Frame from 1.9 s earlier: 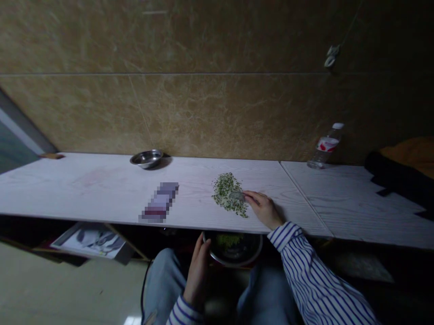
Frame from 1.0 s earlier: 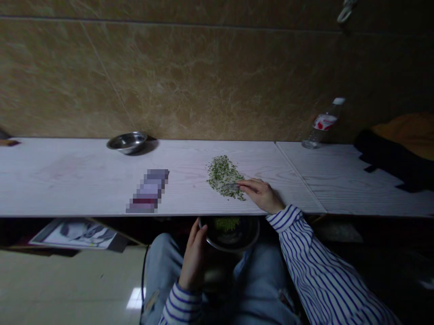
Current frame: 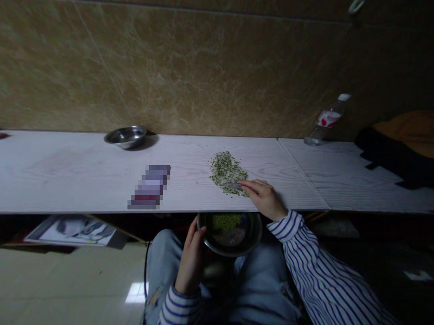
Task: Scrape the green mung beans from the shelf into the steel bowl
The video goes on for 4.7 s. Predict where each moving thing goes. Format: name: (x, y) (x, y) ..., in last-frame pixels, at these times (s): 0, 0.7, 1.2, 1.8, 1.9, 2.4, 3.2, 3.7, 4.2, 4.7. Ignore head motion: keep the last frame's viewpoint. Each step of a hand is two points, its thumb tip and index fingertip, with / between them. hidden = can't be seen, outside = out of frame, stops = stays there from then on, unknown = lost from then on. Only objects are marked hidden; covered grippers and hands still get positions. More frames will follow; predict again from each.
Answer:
clear plastic scraper: (233, 185) (230, 192) (235, 193) (236, 196) (237, 196) (240, 196) stops
right hand: (244, 187)/(237, 184) (242, 193)/(234, 190) (248, 195)/(240, 191) (246, 199)/(238, 195) (249, 198)/(241, 194) (252, 199)/(245, 194) (255, 203)/(248, 198) (251, 206)/(242, 201) (252, 204)/(246, 198) (250, 203)/(244, 196)

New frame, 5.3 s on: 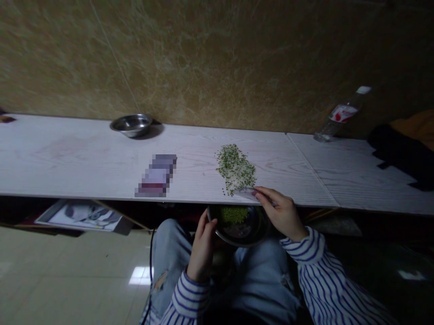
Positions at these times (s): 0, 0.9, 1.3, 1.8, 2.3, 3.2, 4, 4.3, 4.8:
clear plastic scraper: (246, 191) (244, 192) (242, 193) (239, 194) (232, 196) (242, 184) (234, 185) (233, 188) (239, 181)
right hand: (258, 195)/(251, 189) (255, 195)/(248, 188) (254, 196)/(248, 189) (251, 196)/(245, 190) (245, 197)/(238, 192) (252, 188)/(248, 181) (244, 188)/(239, 183) (245, 191)/(240, 185) (249, 184)/(246, 177)

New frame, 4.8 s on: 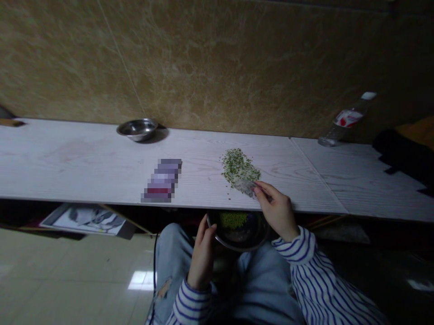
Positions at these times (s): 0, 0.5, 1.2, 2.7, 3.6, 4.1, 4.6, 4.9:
large steel bowl: (238, 228) (237, 228) (236, 229) (234, 228) (219, 230) (220, 242) (230, 243) (241, 247)
clear plastic scraper: (245, 186) (244, 188) (245, 189) (244, 185) (226, 191) (231, 208) (267, 202) (280, 196)
left hand: (214, 224)/(210, 212) (213, 225)/(208, 213) (213, 224)/(209, 212) (210, 224)/(205, 213) (193, 225)/(191, 213) (188, 239)/(191, 221) (203, 238)/(203, 221) (211, 238)/(213, 223)
right hand: (256, 189)/(252, 183) (254, 190)/(249, 184) (256, 193)/(253, 187) (252, 189)/(249, 182) (237, 193)/(230, 189) (246, 211)/(237, 206) (280, 208)/(273, 198) (294, 203)/(288, 193)

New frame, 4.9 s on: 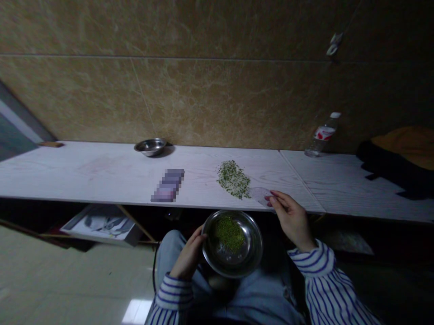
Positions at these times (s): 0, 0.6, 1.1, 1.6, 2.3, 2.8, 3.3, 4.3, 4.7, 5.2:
large steel bowl: (232, 244) (232, 237) (228, 232) (224, 230) (226, 232) (227, 232) (227, 232) (224, 233) (225, 233) (230, 234)
clear plastic scraper: (260, 195) (262, 193) (237, 164) (232, 158) (227, 165) (229, 162) (226, 168) (207, 170) (220, 178) (235, 166)
pile of green mung beans and white grains: (233, 180) (233, 180) (233, 180) (233, 180) (234, 182) (234, 183) (234, 184) (238, 188) stops
left hand: (206, 234)/(209, 224) (208, 227)/(210, 218) (203, 218)/(208, 212) (197, 217)/(203, 214) (200, 219)/(205, 213) (202, 217)/(206, 211) (201, 216)/(205, 212) (196, 225)/(199, 220) (197, 221)/(202, 216) (203, 221)/(207, 217)
right hand: (270, 199)/(268, 194) (272, 194)/(269, 189) (240, 164)/(237, 161) (237, 157)/(234, 154) (232, 165)/(228, 162) (234, 162)/(231, 158) (231, 168)/(227, 165) (215, 166)/(210, 168) (228, 172)/(222, 175) (238, 164)/(233, 164)

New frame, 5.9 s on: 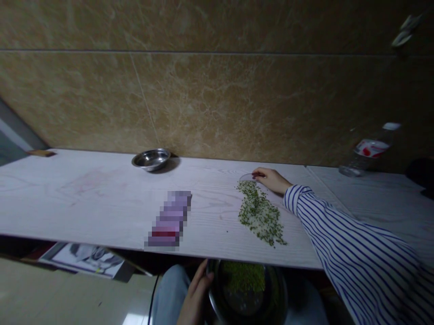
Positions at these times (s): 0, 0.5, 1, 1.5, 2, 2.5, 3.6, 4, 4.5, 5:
large steel bowl: (247, 291) (247, 286) (249, 285) (248, 283) (249, 284) hidden (241, 287) (243, 286) (237, 285) (235, 283)
clear plastic scraper: (248, 178) (252, 189) (250, 201) (250, 209) (255, 206) (243, 223) (231, 176) (229, 172) (225, 175) (216, 188)
left hand: (207, 270)/(210, 257) (211, 269)/(212, 253) (213, 272)/(214, 255) stops
right hand: (256, 178)/(250, 176) (261, 191)/(254, 188) (261, 201)/(251, 197) (261, 212)/(250, 208) (267, 212)/(257, 202) (250, 228)/(244, 215) (235, 177)/(233, 171) (232, 174)/(230, 169) (230, 177)/(227, 172) (223, 189)/(219, 186)

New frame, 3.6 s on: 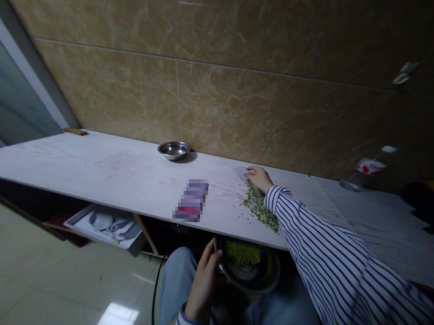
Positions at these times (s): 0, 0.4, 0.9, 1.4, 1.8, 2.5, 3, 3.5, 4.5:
large steel bowl: (246, 264) (248, 262) (243, 262) (241, 260) (241, 259) (239, 258) (240, 259) (240, 259) (234, 256)
clear plastic scraper: (243, 173) (240, 171) (238, 172) (230, 182) (227, 192) (246, 198) (256, 210) (258, 207) (249, 204)
left hand: (219, 250)/(217, 238) (219, 250)/(219, 239) (215, 248)/(213, 236) (213, 248)/(212, 236) (213, 248)/(211, 235) (213, 247)/(212, 234) (214, 248)/(213, 235) (214, 248)/(212, 235) (208, 247)/(206, 235)
right hand: (247, 174)/(245, 170) (243, 172)/(242, 168) (241, 174)/(239, 170) (236, 183)/(232, 180) (235, 192)/(230, 190) (254, 201)/(249, 195) (263, 214)/(258, 207) (265, 212)/(261, 204) (254, 208)/(249, 200)

